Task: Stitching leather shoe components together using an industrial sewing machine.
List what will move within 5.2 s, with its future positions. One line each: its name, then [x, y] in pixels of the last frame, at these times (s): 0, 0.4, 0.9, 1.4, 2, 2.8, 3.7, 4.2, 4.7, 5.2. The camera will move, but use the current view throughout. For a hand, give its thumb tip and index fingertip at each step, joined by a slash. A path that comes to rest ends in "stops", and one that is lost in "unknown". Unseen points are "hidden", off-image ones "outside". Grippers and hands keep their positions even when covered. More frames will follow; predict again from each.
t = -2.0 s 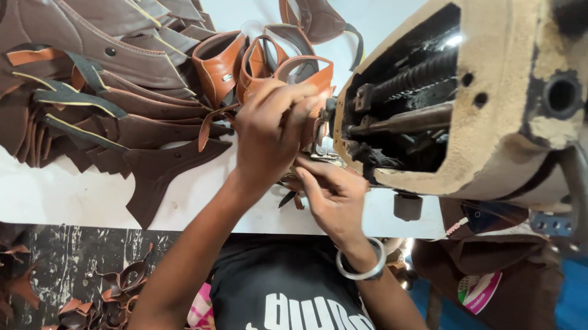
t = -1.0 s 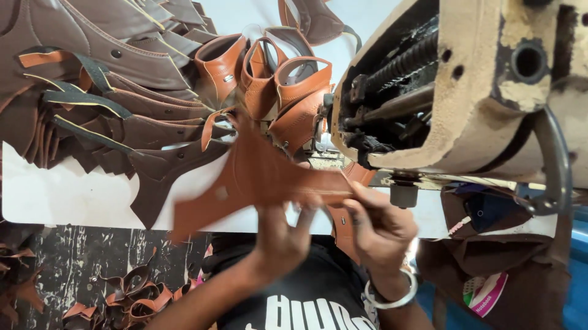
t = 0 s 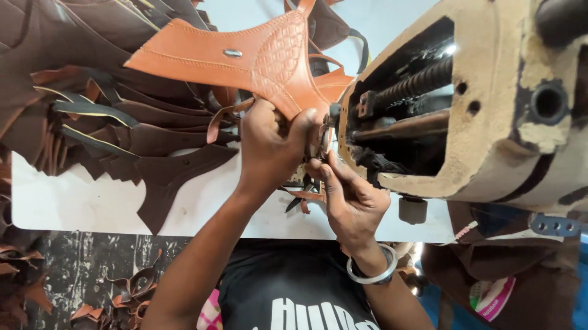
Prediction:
tan leather sandal upper: [266, 62] [238, 140] [292, 146] [298, 138] [298, 133] [307, 109] [317, 107] stops
tan leather sandal upper: [349, 204] [349, 204] [349, 204] [349, 204] [349, 204] [349, 204] [345, 205] [308, 242] [269, 146] [267, 142]
left hand: [311, 109]/[302, 115] [290, 146]/[303, 140] [336, 241]/[332, 221] [310, 163]/[308, 172] [305, 151]/[300, 157] [314, 110]/[313, 122] [310, 176]/[304, 161] [328, 247]/[347, 207] [306, 188]/[303, 185] [305, 181]/[302, 182]
right hand: [324, 171]/[323, 155] [282, 224]/[279, 203] [300, 242]/[296, 218] [301, 202]/[300, 202] [294, 200]/[294, 207] [301, 173]/[295, 171] [363, 189]/[373, 183] [402, 223]/[414, 220] [377, 167]/[382, 167] [367, 190]/[371, 188]

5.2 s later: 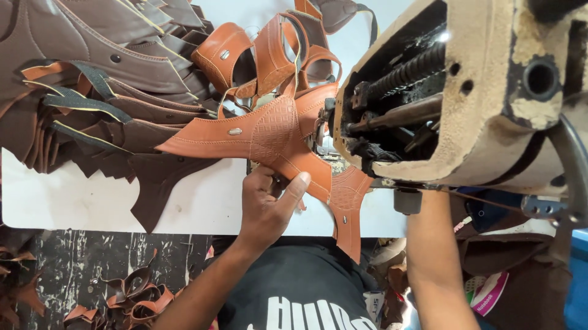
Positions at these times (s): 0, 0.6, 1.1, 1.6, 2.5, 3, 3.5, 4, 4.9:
tan leather sandal upper: [265, 136] [259, 122] [255, 98] [264, 56] [290, 124] [300, 111] [300, 104] [316, 85] [301, 82]
tan leather sandal upper: [347, 197] [347, 197] [347, 197] [347, 197] [347, 197] [347, 197] [347, 197] [357, 212] [369, 231]
left hand: [305, 179]/[301, 180] [303, 170]/[299, 169] [303, 145]/[299, 140] [313, 104]/[310, 112] [338, 237]/[331, 217] [311, 152]/[311, 159] [310, 129]/[313, 134] [316, 104]/[314, 94] [364, 304]/[371, 260]
right hand: [368, 189]/[372, 186] [358, 173]/[361, 167] [315, 182]/[322, 164] [325, 172]/[327, 156] [338, 235]/[322, 219] [299, 195]/[299, 193] [295, 190]/[299, 190] [327, 179]/[321, 167] [402, 230]/[416, 214]

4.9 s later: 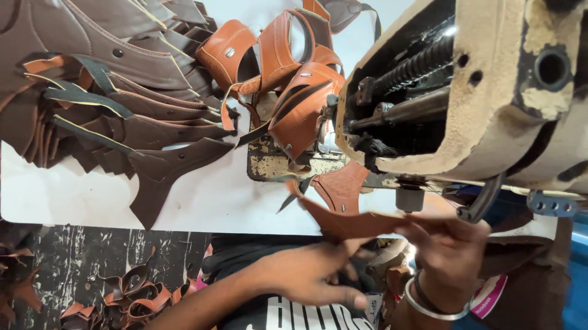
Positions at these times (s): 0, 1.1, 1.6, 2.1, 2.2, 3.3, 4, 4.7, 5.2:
tan leather sandal upper: [367, 223] [266, 60] [234, 145] [282, 132] [282, 126] [305, 116] [266, 71] stops
tan leather sandal upper: [342, 188] [342, 188] [342, 188] [342, 188] [342, 188] hidden [342, 188] [251, 176] [253, 99]
left hand: [362, 297]/[370, 254] [314, 113]/[310, 117] [281, 145]/[296, 146] [336, 238]/[332, 219] [324, 212]/[328, 202] [309, 102]/[307, 106] [353, 226]/[352, 220] [311, 187]/[310, 178] [306, 138]/[307, 137]
right hand: [400, 225]/[414, 208] [323, 166]/[325, 151] [285, 215]/[282, 195] [327, 234]/[320, 215] [333, 212]/[331, 205] [297, 163]/[291, 162] [360, 170]/[371, 175] [340, 197]/[349, 184] [316, 181]/[319, 172]

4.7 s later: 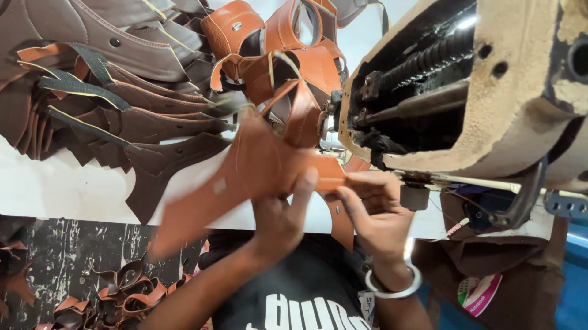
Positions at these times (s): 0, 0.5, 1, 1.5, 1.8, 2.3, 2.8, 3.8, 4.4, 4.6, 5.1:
tan leather sandal upper: [253, 170] [256, 91] [262, 57] [272, 147] [274, 151] [294, 140] [298, 142] [271, 90] stops
tan leather sandal upper: [344, 211] [344, 211] [344, 211] [344, 211] [344, 211] [344, 211] [344, 211] [340, 194] [264, 181] [265, 112] [262, 79]
left hand: [312, 182]/[311, 173] [309, 132]/[309, 132] [316, 97]/[316, 107] [289, 164]/[310, 174] [349, 230]/[347, 220] [314, 154]/[312, 164] [307, 139]/[302, 149] [310, 168]/[310, 161] [325, 205]/[318, 190] [303, 159]/[298, 152] [308, 130]/[304, 120]
right hand: [341, 193]/[351, 179] [316, 176]/[320, 167] [323, 158]/[325, 140] [272, 228]/[275, 197] [291, 240]/[291, 207] [316, 181]/[313, 189] [292, 191]/[292, 190] [344, 171]/[364, 166] [357, 203]/[365, 193] [322, 190]/[324, 169] [318, 173]/[319, 154]

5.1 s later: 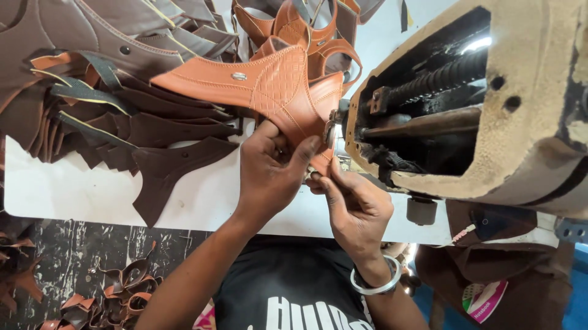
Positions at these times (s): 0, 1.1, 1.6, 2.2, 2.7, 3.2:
tan leather sandal upper: [333, 60] [333, 60] [333, 60] [333, 60] [333, 60] [354, 39]
tan leather sandal upper: [273, 48] [273, 48] [273, 48] [273, 48] [273, 48] [289, 34]
tan leather sandal upper: [326, 94] [326, 94] [326, 94] [326, 94] [326, 94] [278, 76]
tan leather sandal upper: [271, 87] [287, 160] [308, 163] [313, 148] [302, 141] [298, 143]
left hand: [316, 139]/[312, 128] [347, 253]/[344, 229] [311, 158]/[302, 169] [316, 130]/[314, 135] [280, 140]/[270, 139] [277, 105]/[297, 111]
right hand: [325, 181]/[327, 162] [314, 250]/[310, 232] [311, 199]/[306, 206] [300, 187]/[295, 188] [325, 182]/[322, 176] [345, 183]/[346, 178]

